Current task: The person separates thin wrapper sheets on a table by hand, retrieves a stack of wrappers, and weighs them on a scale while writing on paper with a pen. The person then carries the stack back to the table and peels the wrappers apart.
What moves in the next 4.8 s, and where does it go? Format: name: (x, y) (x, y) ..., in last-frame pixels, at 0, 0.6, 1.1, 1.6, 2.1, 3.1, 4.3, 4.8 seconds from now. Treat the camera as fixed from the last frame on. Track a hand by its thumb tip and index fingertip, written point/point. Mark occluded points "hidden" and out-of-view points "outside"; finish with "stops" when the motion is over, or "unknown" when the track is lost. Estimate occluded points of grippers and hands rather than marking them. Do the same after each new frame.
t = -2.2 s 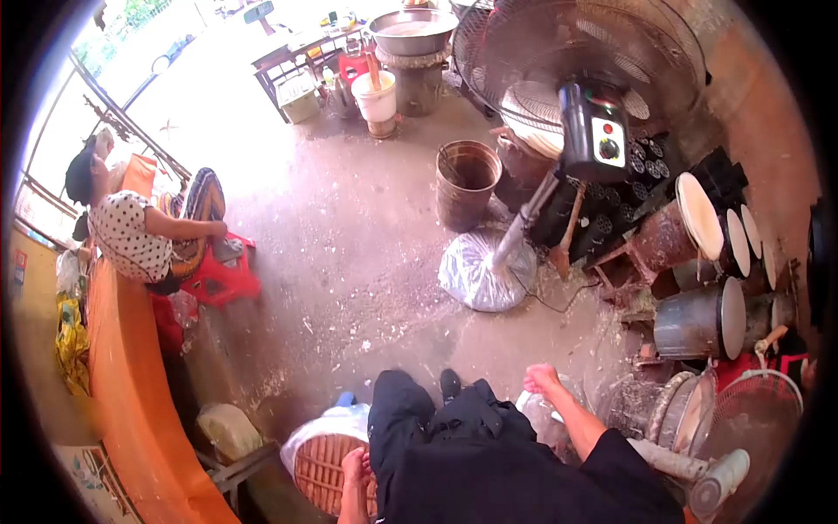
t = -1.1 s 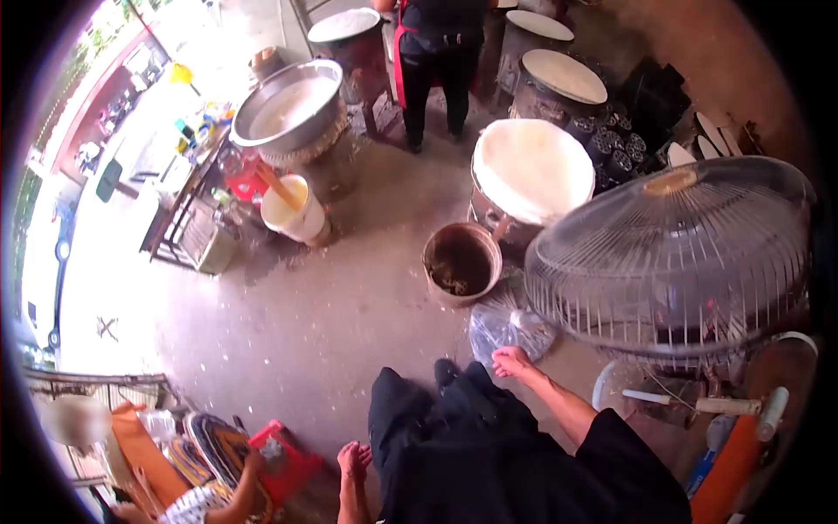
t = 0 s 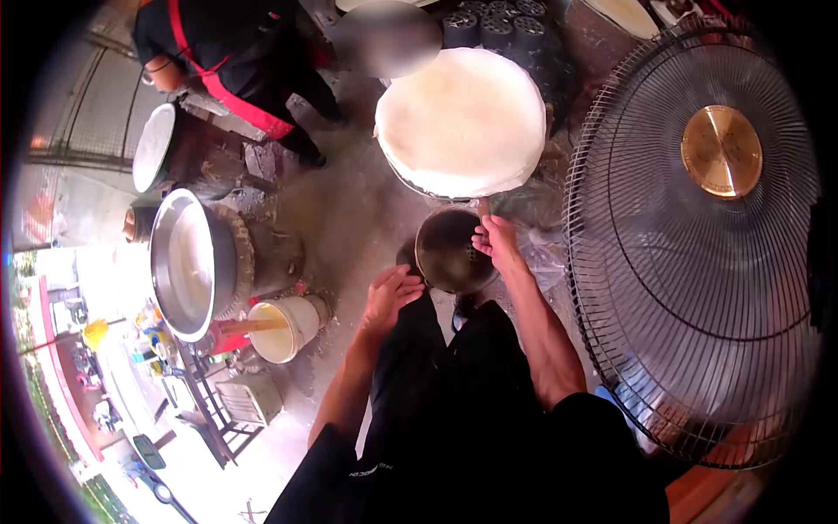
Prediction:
stack of round white wrappers: (460, 123) (455, 110) (459, 109) (451, 109) (447, 113) (449, 113) (491, 163) (463, 132)
thin round wrapper: outside outside outside outside outside outside (408, 79) (465, 120)
left hand: (398, 269)/(408, 268) (374, 146)/(416, 145) (369, 113)/(412, 116) (372, 126)/(403, 126) (381, 132)/(402, 132) (381, 132)/(402, 135) (370, 139)/(397, 128) (373, 170)/(401, 160)
right hand: (485, 214)/(481, 217) (493, 194)/(490, 208) (545, 162)/(517, 155) (490, 81)/(495, 82) (405, 1)/outside outside (499, 32)/(505, 32) (540, 159)/(552, 166)

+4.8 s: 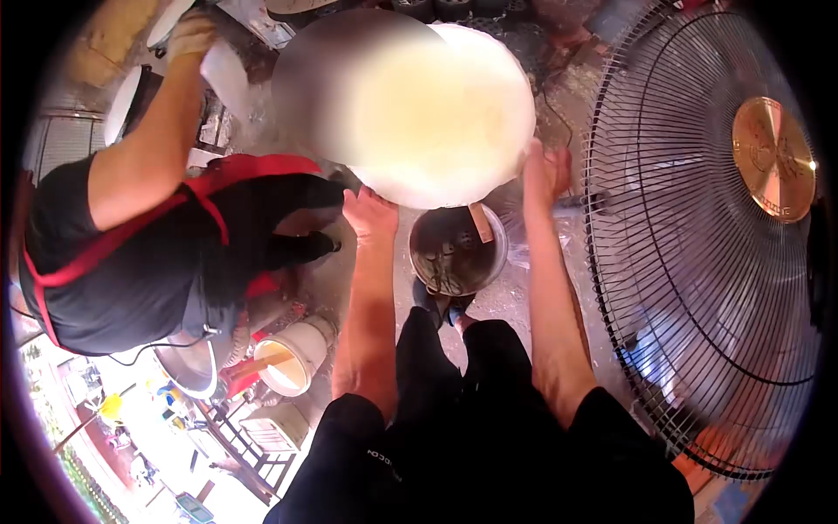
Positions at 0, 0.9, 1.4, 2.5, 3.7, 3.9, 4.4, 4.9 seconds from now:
stack of round white wrappers: (439, 124) (461, 139) (430, 120) (432, 129) (392, 253) (384, 343) (321, 457) (273, 500)
left hand: (344, 190)/(373, 171) (349, 181)/(370, 159) (332, 154)/(376, 141) (323, 108)/(357, 102) (280, 338)/(303, 308) (307, 425)/(321, 397) (321, 508)/(317, 490) outside
right hand: (534, 143)/(547, 147) (524, 212)/(507, 219) (523, 179)/(494, 191) (533, 128)/(512, 126) (508, 211)/(486, 206) (460, 282)/(446, 274) (299, 444)/(306, 426) (233, 495)/(241, 485)

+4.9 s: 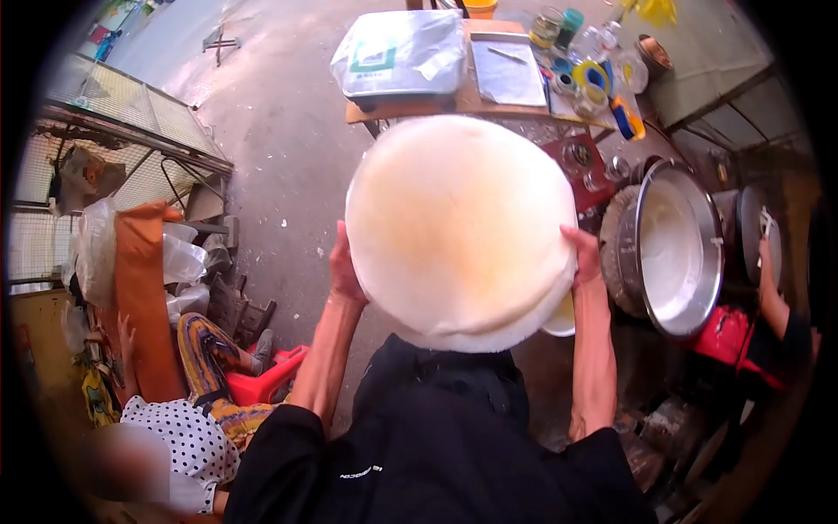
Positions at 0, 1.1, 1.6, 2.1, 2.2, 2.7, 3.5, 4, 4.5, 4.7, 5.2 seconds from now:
stack of round white wrappers: (461, 232) (408, 58) stops
white pen: (507, 55) (507, 55) (507, 55) (502, 52) (501, 54) (530, 69) (521, 79) stops
left hand: (342, 221)/(383, 208) (332, 235)/(340, 243) (312, 154)/(316, 159) (363, 230)/(359, 239) (369, 231)/(364, 241) (383, 241)/(374, 252) (390, 243)/(380, 251) stops
right hand: (566, 227)/(541, 218) (541, 162)/(541, 174) (507, 194)/(509, 201) (516, 57)/(513, 52) (516, 59)/(510, 53) (514, 66)/(515, 67) (507, 75)/(510, 74) stops

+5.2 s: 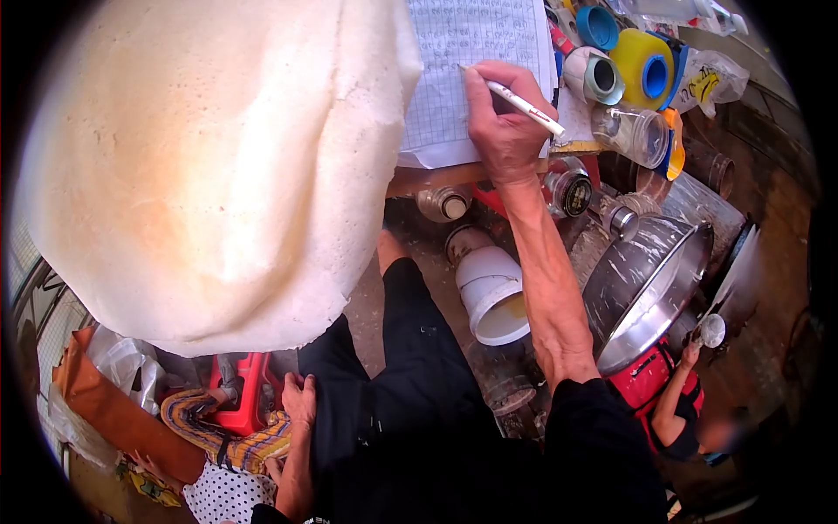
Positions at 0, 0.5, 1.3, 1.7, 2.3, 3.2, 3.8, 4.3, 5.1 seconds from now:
stack of round white wrappers: (223, 162) (223, 162) (150, 139) (138, 226) (181, 254) (254, 383) (346, 486) (374, 504) (321, 514)
white pen: (515, 101) (561, 63) hidden hidden hidden hidden hidden hidden hidden
left hand: (310, 377)/(301, 383) (296, 372)/(292, 380) (46, 244)/(65, 194) (44, 288)/(53, 249) (119, 411)/(124, 346) (221, 459)/(215, 442) (380, 508)/(369, 498) (380, 510)/(372, 503) (339, 518)/(334, 512)
right hand: (472, 76)/(483, 75) (507, 50)/(513, 49) outside (187, 298)/(258, 152) (347, 188)/(358, 119) (367, 362)/(352, 323) (302, 509)/(304, 496) (342, 520)/(346, 514) outside

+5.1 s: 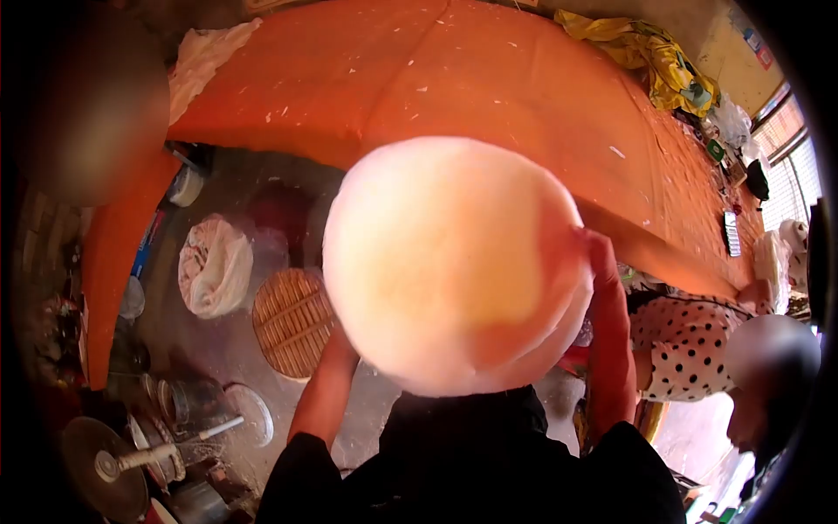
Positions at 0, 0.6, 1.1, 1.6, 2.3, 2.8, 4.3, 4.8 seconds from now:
stack of round white wrappers: (457, 265) (445, 108) (446, 106) (422, 113) (431, 102) (438, 113) (428, 106) (431, 103)
thin round wrapper: hidden hidden (435, 56) (487, 67) (500, 16) stops
thin round wrapper: hidden hidden hidden hidden (418, 12) (507, 27) (500, 17) (500, 17)
left hand: (351, 255)/(373, 253) (364, 79)/(374, 91) (364, 71)/(370, 76) (360, 70)/(369, 73) (387, 44)/(395, 52) (373, 78)/(381, 83) (387, 50)/(398, 57) (391, 48)/(404, 53)
right hand: (580, 229)/(556, 229) (520, 42)/(507, 49) (491, 80)/(501, 94) (564, 51)/(566, 56) (414, 61)/(421, 57) outside (406, 55)/(415, 54) (423, 56)/(424, 49)

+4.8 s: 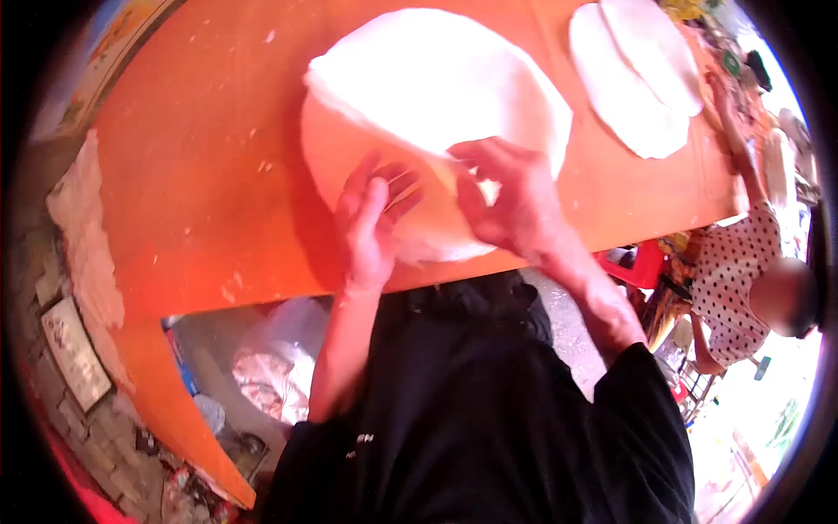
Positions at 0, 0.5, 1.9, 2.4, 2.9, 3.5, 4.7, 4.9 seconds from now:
stack of round white wrappers: (426, 151) (426, 151) (418, 165) (409, 148) (350, 169) (343, 175) (354, 166) (339, 176)
thin round wrapper: (441, 85) (604, 46) (595, 61) hidden hidden hidden hidden hidden
thin round wrapper: hidden hidden (421, 118) (576, 97) (600, 124) stops
thin round wrapper: hidden hidden hidden hidden hidden (320, 131) outside outside
thin round wrapper: hidden hidden hidden hidden hidden hidden (326, 138) (301, 159)
left hand: (376, 180)/(393, 154) (321, 216)/(316, 204) (339, 192)/(349, 165) (312, 196)/(315, 175) (232, 242)/(250, 212) (261, 232)/(264, 200) (262, 223)/(262, 192) (244, 229)/(251, 199)
right hand: (463, 185)/(455, 162) (707, 16)/(709, 18) (407, 201)/(400, 183) (681, 65)/(672, 49) (569, 174)/(570, 150) (321, 211)/(316, 202) (302, 224)/(300, 190) (299, 220)/(297, 201)

